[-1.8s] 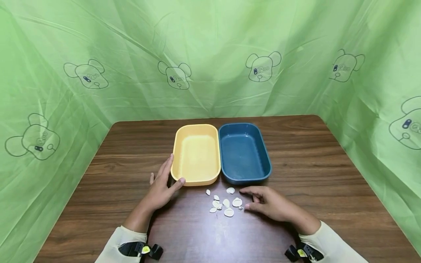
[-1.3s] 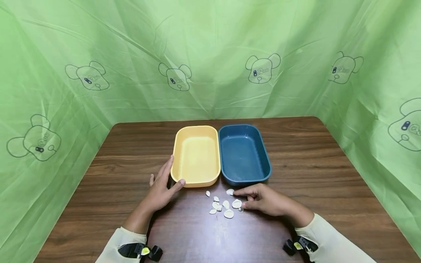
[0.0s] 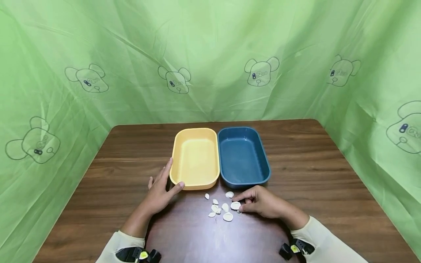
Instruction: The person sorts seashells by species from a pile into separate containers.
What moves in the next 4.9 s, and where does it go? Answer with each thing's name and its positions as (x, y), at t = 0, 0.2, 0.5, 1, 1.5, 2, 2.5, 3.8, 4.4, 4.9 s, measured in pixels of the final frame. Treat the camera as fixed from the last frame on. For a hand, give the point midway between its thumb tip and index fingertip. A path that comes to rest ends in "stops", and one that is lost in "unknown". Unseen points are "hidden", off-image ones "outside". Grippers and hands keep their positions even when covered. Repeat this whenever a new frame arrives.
large white ridged seashell: (236, 206) (236, 205) (236, 204) (234, 203) (238, 191) (245, 173) (249, 164) hidden (258, 180) (258, 180)
right hand: (235, 207) (235, 208) (235, 208) (234, 208) (237, 196) (244, 176) (248, 167) (235, 178) (229, 205) (228, 215)

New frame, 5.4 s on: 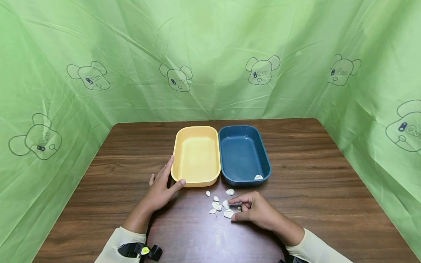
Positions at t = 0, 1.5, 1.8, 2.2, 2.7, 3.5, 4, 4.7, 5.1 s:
large white oval seashell: (228, 214) (228, 216) (228, 216) (228, 212) (229, 206) (244, 180) (256, 172) (255, 177) (255, 177)
right hand: (229, 214) (229, 222) (229, 222) (229, 218) (229, 211) (244, 185) (255, 175) (259, 170) (257, 171)

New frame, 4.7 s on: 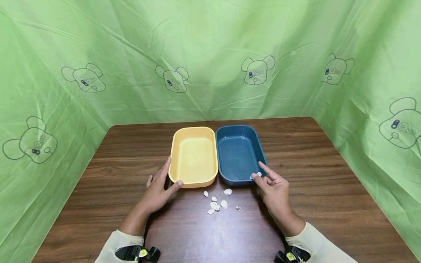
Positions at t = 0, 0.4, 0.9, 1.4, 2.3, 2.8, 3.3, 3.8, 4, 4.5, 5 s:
medium white oval seashell: (224, 204) (224, 204) (224, 204) (224, 204) (224, 204) (224, 204) (225, 204) (225, 201) (226, 200) (225, 196) (229, 187)
right hand: (256, 170) (254, 170) (246, 178) (235, 192) (226, 205) (223, 208) (223, 208) (222, 205) (223, 204) (224, 200) (228, 192)

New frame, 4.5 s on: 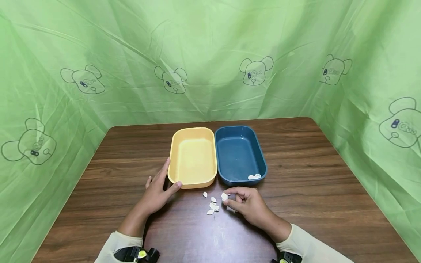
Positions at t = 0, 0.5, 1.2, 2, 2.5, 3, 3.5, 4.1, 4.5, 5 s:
medium white oval seashell: (224, 197) (228, 187) (234, 180) (234, 170) (234, 161) (238, 178) stops
right hand: (223, 201) (227, 193) (233, 184) (232, 173) (231, 162) (236, 160) (232, 168) (225, 191) (225, 199) (225, 205)

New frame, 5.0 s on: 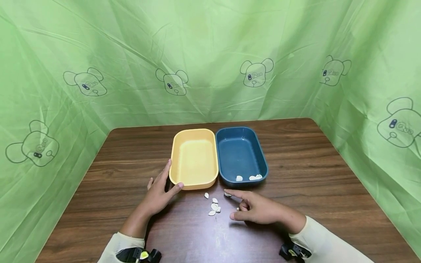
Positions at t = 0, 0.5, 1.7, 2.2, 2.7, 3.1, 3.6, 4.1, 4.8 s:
white rounded seashell: (228, 194) (228, 194) (230, 199) (232, 199) (232, 199) (232, 200) (229, 200) (232, 191) (248, 171)
right hand: (226, 205) (228, 202) (229, 201) (231, 204) (232, 204) (230, 206) (228, 205) (231, 195) (247, 173)

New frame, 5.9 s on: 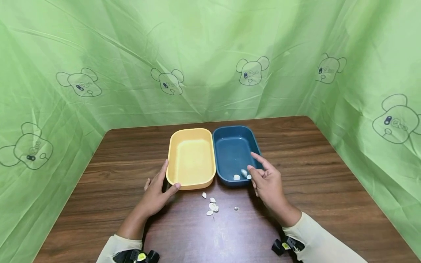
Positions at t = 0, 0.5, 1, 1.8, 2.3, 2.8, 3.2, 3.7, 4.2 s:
white rounded seashell: (244, 173) (251, 164) stops
right hand: (249, 161) (251, 161) (246, 168) (227, 188) (219, 198) (208, 205) (207, 206) (209, 209) (210, 210)

